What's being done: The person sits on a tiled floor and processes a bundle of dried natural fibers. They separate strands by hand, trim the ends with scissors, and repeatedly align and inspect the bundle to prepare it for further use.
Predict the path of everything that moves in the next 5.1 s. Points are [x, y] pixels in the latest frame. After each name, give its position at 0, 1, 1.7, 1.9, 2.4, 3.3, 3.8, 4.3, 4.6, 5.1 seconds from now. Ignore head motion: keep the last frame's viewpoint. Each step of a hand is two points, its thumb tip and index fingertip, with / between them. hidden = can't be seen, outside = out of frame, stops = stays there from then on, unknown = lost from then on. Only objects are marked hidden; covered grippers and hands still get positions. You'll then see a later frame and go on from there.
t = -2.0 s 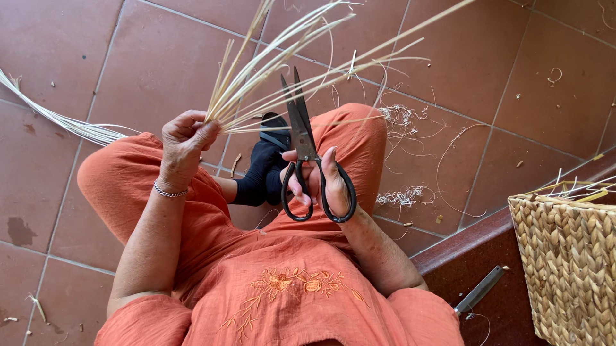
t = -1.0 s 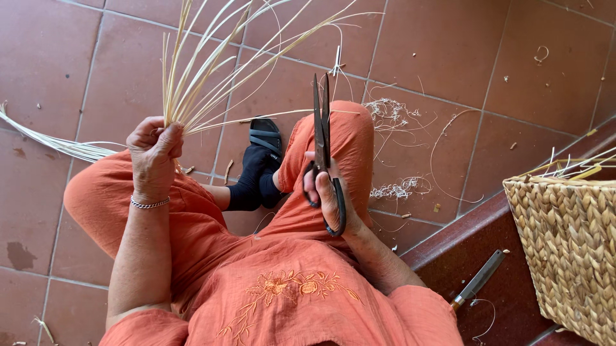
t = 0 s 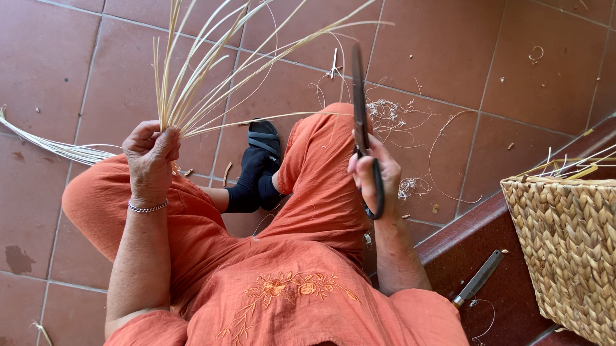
large black-handled scissors: [362, 137] [381, 147] [371, 122] [378, 122] [384, 125] [395, 143] [395, 141] [389, 141] [418, 119] [360, 114]
bundle of pale dried fiber strips: [194, 77] [198, 81] [217, 93] [215, 93] [219, 91] [211, 89] [213, 94] [217, 97] [228, 93] [261, 112]
left hand: [171, 130]/[172, 127] [171, 133]/[172, 131] [178, 146]/[179, 143] [176, 145]/[177, 141] [179, 141]/[182, 142] [180, 138]/[181, 141] [184, 142]/[185, 141] [184, 144]/[186, 140] [189, 144]/[192, 141] [206, 159]/[208, 152]
right hand: [363, 162]/[360, 132] [398, 170]/[361, 138] [398, 131]/[348, 122] [403, 132]/[354, 123] [400, 142]/[362, 122] [389, 165]/[398, 132] [381, 170]/[401, 130] [379, 163]/[391, 128] [437, 146]/[397, 121] [380, 124]/[354, 133]

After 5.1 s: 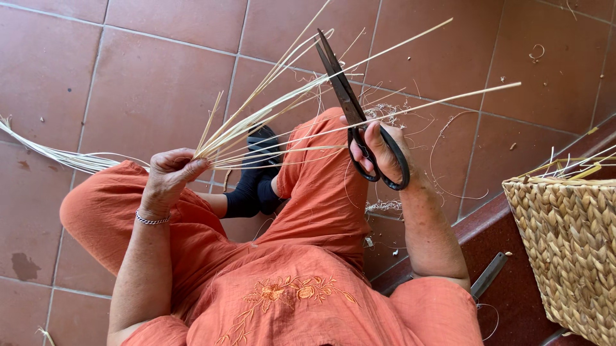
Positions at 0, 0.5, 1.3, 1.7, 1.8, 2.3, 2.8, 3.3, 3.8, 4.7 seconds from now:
large black-handled scissors: [355, 115] [354, 114] [334, 146] [333, 143] [333, 143] [366, 147] [320, 177] [310, 158] [346, 127] [368, 122]
bundle of pale dried fiber strips: [258, 115] [257, 116] [257, 115] [263, 120] [263, 120] [251, 106] [243, 93] [231, 95] [222, 105] [194, 119]
left hand: [202, 163]/[205, 156] [203, 163]/[205, 156] [207, 161]/[209, 151] [212, 166]/[213, 156] [211, 166]/[213, 156] [204, 159]/[203, 150] [211, 145]/[212, 138] [200, 142]/[208, 146] [183, 154]/[185, 159] [153, 161]/[157, 170]
right hand: [376, 125]/[351, 135] [369, 127]/[348, 133] [374, 151]/[317, 157] [370, 147]/[315, 154] [365, 147]/[315, 154] [398, 163]/[346, 148] [345, 198]/[308, 180] [336, 163]/[297, 164] [375, 137]/[326, 133] [391, 135]/[349, 123]

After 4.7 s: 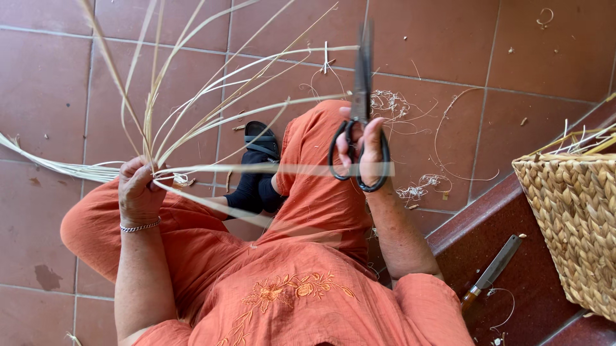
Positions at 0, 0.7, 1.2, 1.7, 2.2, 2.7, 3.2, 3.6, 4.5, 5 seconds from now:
large black-handled scissors: [361, 109] [337, 157] [317, 172] [313, 174] [318, 161] [318, 163] [318, 159] [328, 148] [420, 134] [384, 144]
bundle of pale dried fiber strips: [187, 120] [207, 130] [211, 131] [224, 130] [219, 124] [220, 125] [236, 124] [236, 126] [197, 73] [219, 73]
left hand: [149, 165]/[154, 174] [171, 164]/[174, 163] [172, 165]/[174, 163] [184, 166]/[184, 165] [181, 164]/[181, 162] [182, 166]/[182, 163] [192, 168]/[191, 163] [193, 169]/[193, 164] [176, 116]/[196, 120] [204, 119]/[206, 110]
right hand: [385, 121]/[342, 111] [371, 176]/[321, 165] [345, 185]/[309, 182] [347, 176]/[300, 181] [331, 186]/[307, 160] [339, 182]/[306, 165] [337, 172]/[308, 164] [350, 162]/[316, 155] [435, 146]/[402, 129] [390, 172]/[370, 138]

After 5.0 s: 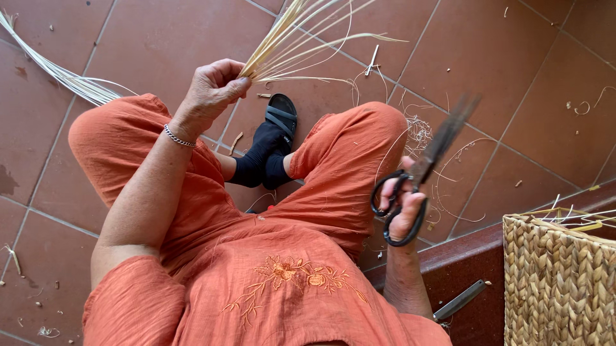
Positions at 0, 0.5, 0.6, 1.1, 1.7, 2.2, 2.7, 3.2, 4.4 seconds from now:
large black-handled scissors: [422, 170] [315, 154] [313, 153] [335, 143] [313, 154] [314, 148] [315, 148] [315, 150] [316, 153]
bundle of pale dried fiber strips: [282, 38] [300, 38] [301, 40] [300, 45] [282, 47] [275, 48] [282, 52] [272, 50] [269, 50]
left hand: [249, 79]/[253, 71] [271, 86]/[272, 77] [274, 89]/[274, 80] [274, 89]/[276, 86] [271, 89]/[271, 85] [269, 92]/[267, 87] [271, 98]/[270, 92] [266, 86]/[272, 91] [267, 86]/[270, 87]
right hand: [422, 198]/[406, 158] [346, 165]/[300, 157] [344, 161]/[297, 157] [358, 154]/[315, 147] [347, 163]/[295, 160] [344, 160]/[298, 154] [321, 160]/[305, 145] [322, 166]/[305, 149] [325, 171]/[306, 152]

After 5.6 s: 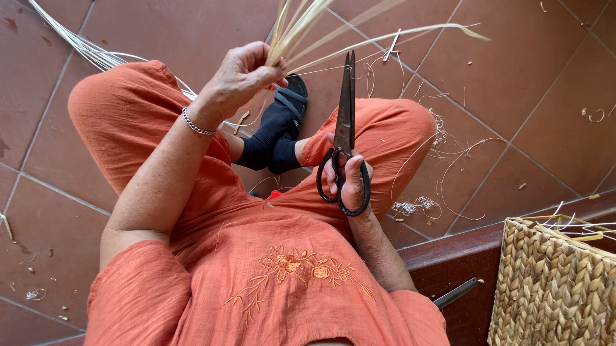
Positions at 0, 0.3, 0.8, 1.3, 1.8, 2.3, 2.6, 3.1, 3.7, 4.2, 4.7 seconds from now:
large black-handled scissors: [344, 139] [346, 138] [324, 148] [313, 140] [339, 133] [380, 108] [383, 112] [363, 123] [407, 105] [420, 106] [470, 116]
bundle of pale dried fiber strips: [292, 33] [288, 30] [272, 25] [291, 30] [281, 26] [270, 14] [270, 14] [281, 19] [287, 18] [292, 20] [284, 18]
left hand: [282, 68]/[285, 64] [284, 65]/[288, 59] [279, 57]/[280, 56] [291, 71]/[288, 67] [280, 64]/[281, 64] [267, 74]/[269, 72] [265, 79]/[268, 75] [272, 87]/[272, 82] [270, 95]/[271, 89] [268, 97]/[269, 91] [262, 95]/[264, 88]
right hand: [363, 157]/[330, 136] [365, 157]/[332, 135] [347, 167]/[312, 142] [330, 157]/[303, 141] [351, 148]/[326, 133] [380, 122]/[369, 105] [393, 134]/[368, 109] [402, 145]/[338, 117] [439, 130]/[381, 95] [448, 138]/[392, 93] [492, 149]/[442, 101]

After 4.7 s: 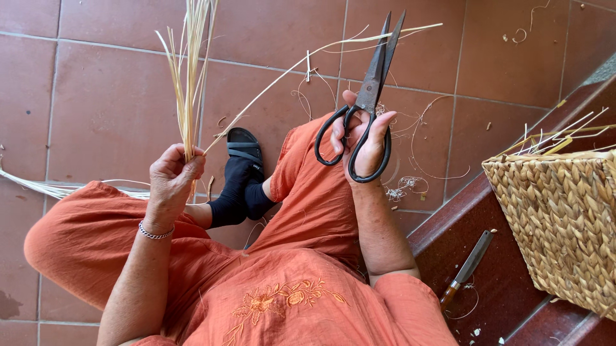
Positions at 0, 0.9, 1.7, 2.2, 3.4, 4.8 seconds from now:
large black-handled scissors: [368, 97] [414, 91] [402, 97] [423, 92] [397, 116] [364, 117]
bundle of pale dried fiber strips: [189, 93] [200, 102] [204, 104] [206, 103] [164, 99] [215, 88]
left hand: [201, 159]/[200, 153] [201, 173]/[202, 168] [204, 175]/[206, 170] [205, 173]/[206, 169] [184, 166]/[183, 161] [199, 148]/[211, 146]
right hand: [397, 115]/[344, 95] [381, 102]/[400, 74] [346, 109]/[388, 76] [372, 100]/[401, 79] [381, 140]/[403, 107] [355, 146]/[368, 110]

